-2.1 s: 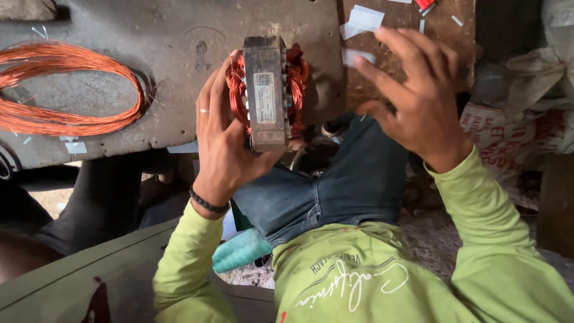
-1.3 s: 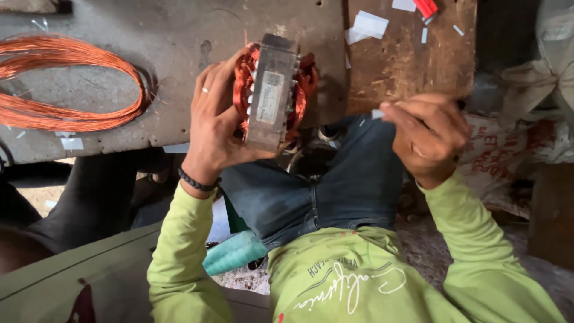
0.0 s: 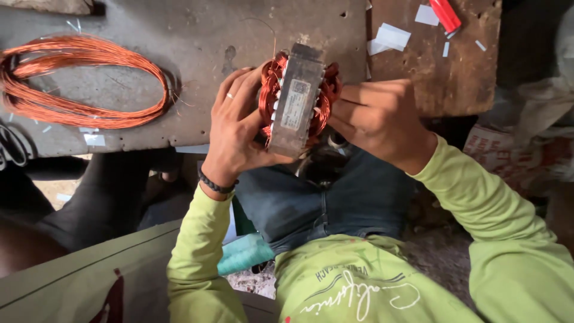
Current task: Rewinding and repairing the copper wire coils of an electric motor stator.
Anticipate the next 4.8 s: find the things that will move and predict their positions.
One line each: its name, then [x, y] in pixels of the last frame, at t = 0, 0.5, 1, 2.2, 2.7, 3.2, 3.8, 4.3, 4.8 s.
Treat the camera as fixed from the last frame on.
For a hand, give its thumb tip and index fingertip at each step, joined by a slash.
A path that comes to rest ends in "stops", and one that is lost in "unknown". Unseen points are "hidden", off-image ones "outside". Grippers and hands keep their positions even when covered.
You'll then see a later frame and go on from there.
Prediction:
motor stator with copper windings: [297, 101] [295, 100] [299, 99] [297, 89] [300, 79] [296, 60] [282, 71] [294, 67] [309, 69]
left hand: [300, 150]/[285, 94] [297, 149]/[282, 93] [300, 146]/[285, 89] [300, 135]/[283, 81] [333, 129]/[230, 60] [283, 70]/[257, 16] [262, 81]/[251, 37] [338, 35]/outside [388, 74]/outside
right hand: [327, 116]/[336, 111] [327, 116]/[334, 111] [329, 111]/[334, 105] [330, 102]/[336, 96] [336, 97]/[347, 88] [328, 87]/[331, 75] [317, 96]/[321, 90] [333, 149]/[333, 125] [338, 160]/[317, 112]

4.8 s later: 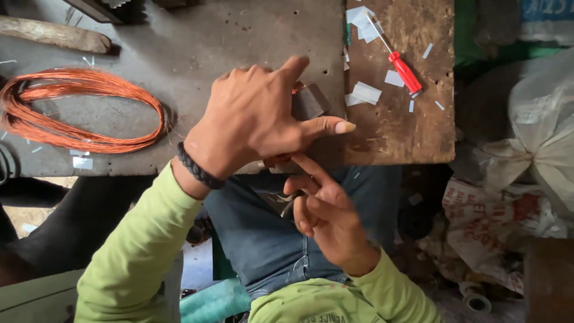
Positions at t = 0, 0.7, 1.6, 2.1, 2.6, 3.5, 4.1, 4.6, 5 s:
motor stator with copper windings: [285, 121] [292, 108] [293, 107] [286, 115] [282, 116] [289, 123] stops
left hand: [348, 130]/[296, 60] [346, 114]/[291, 80] [345, 110]/[298, 74] [338, 116]/[299, 82] [335, 118]/[300, 90] [335, 121]/[282, 90] [338, 118]/[289, 96] [342, 124]/[295, 88] [315, 106]/[279, 33]
right hand: [309, 200]/[294, 157] [335, 195]/[291, 155] [319, 209]/[294, 155] [279, 213]/[290, 165] [279, 159]/[280, 154] [303, 148]/[313, 157] [294, 154]/[302, 153] [303, 154]/[311, 160] [432, 278]/[431, 302]

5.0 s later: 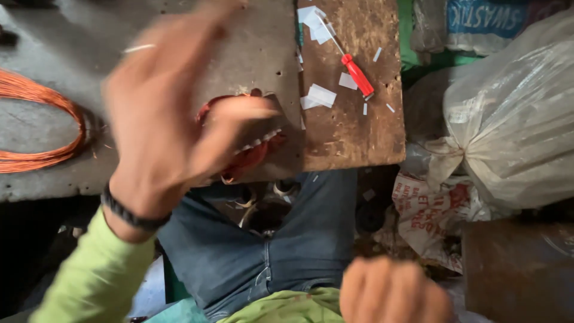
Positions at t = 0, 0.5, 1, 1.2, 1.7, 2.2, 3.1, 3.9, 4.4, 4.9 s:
motor stator with copper windings: [240, 133] [234, 144] [235, 155] [238, 153] [245, 154] [243, 152] [241, 152] [235, 154] stops
left hand: [269, 117]/[223, 38] [289, 224]/[173, 171] [236, 229]/[230, 94] [185, 170]/[170, 160] [215, 172]/[220, 154] [209, 178]/[212, 165] [214, 162]/[225, 138] [220, 148]/[231, 141] [240, 181]/[255, 145] [242, 187]/[258, 141]
right hand: [390, 270]/[390, 292] [270, 172]/[283, 110] [255, 268]/[250, 258] [295, 188]/[288, 175] [283, 169]/[283, 161] [284, 164]/[280, 160] [276, 159]/[272, 146] [290, 178]/[277, 171] [291, 183]/[272, 158] [292, 180]/[270, 156]

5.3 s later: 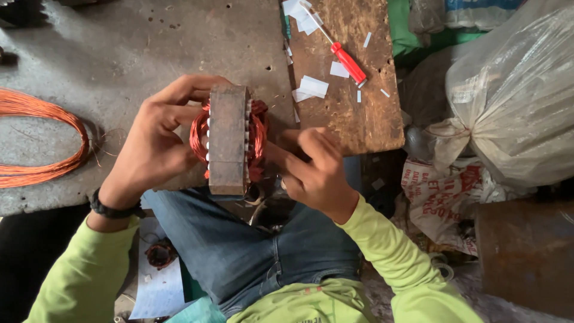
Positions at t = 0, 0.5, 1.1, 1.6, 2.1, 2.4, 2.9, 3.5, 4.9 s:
left hand: [229, 147]/[239, 118] [216, 141]/[211, 133] [216, 136]/[217, 118] [210, 134]/[216, 119] [205, 148]/[208, 134] [210, 149]/[215, 122] [207, 152]/[212, 126] [211, 155]/[209, 138] [218, 143]/[217, 122]
right hand: [288, 168]/[267, 143] [271, 145]/[268, 134] [267, 145]/[269, 137] [267, 149]/[266, 138] [266, 150]/[264, 139] [266, 146]/[265, 134] [266, 147]/[262, 134] [294, 146]/[279, 133] [263, 148]/[261, 134]

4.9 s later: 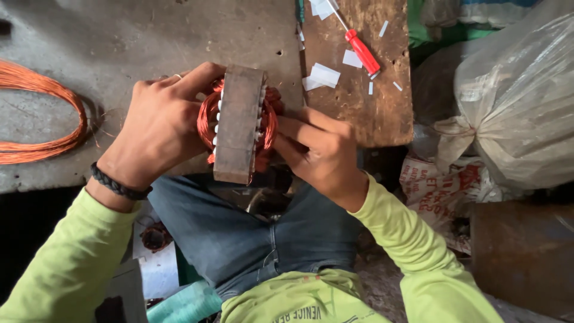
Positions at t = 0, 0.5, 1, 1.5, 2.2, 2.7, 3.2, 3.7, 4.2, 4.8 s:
motor stator with copper windings: [239, 124] [237, 125] [240, 125] [231, 123] [241, 119] [241, 123] [240, 117] [229, 117] [231, 117] [235, 117]
red-handled screwdriver: [352, 38] [352, 38] [352, 38] [352, 38] [352, 38] [352, 38] [354, 25] [326, 156] [291, 144] [292, 144]
left hand: [224, 124]/[225, 101] [213, 124]/[218, 112] [218, 126]/[221, 111] [197, 115]/[198, 116] [204, 128]/[196, 128] [209, 125]/[215, 110] [205, 166]/[215, 131] [209, 163]/[218, 101] [172, 134]/[184, 129] [204, 173]/[196, 136]
right hand: [273, 132]/[272, 117] [277, 136]/[275, 127] [276, 140]/[279, 127] [268, 138]/[267, 126] [274, 131]/[272, 120] [273, 135]/[273, 124] [346, 31]/[356, 1] [331, 167]/[318, 132] [286, 154]/[271, 139] [290, 157]/[276, 142]

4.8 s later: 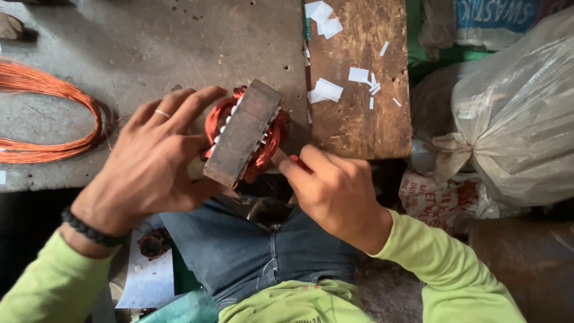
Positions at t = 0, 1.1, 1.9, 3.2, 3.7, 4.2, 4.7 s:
red-handled screwdriver: [295, 160] [352, 81] stops
left hand: [212, 184]/[206, 150] [238, 183]/[231, 127] [236, 185]/[229, 136] [240, 183]/[229, 125] [241, 189]/[232, 127] [240, 187]/[232, 129] [240, 192]/[232, 133]
right hand: [293, 172]/[281, 158] [335, 115]/[344, 97] [290, 172]/[281, 158] outside [278, 156]/[281, 151] [276, 159]/[281, 157] [281, 155]/[286, 153]

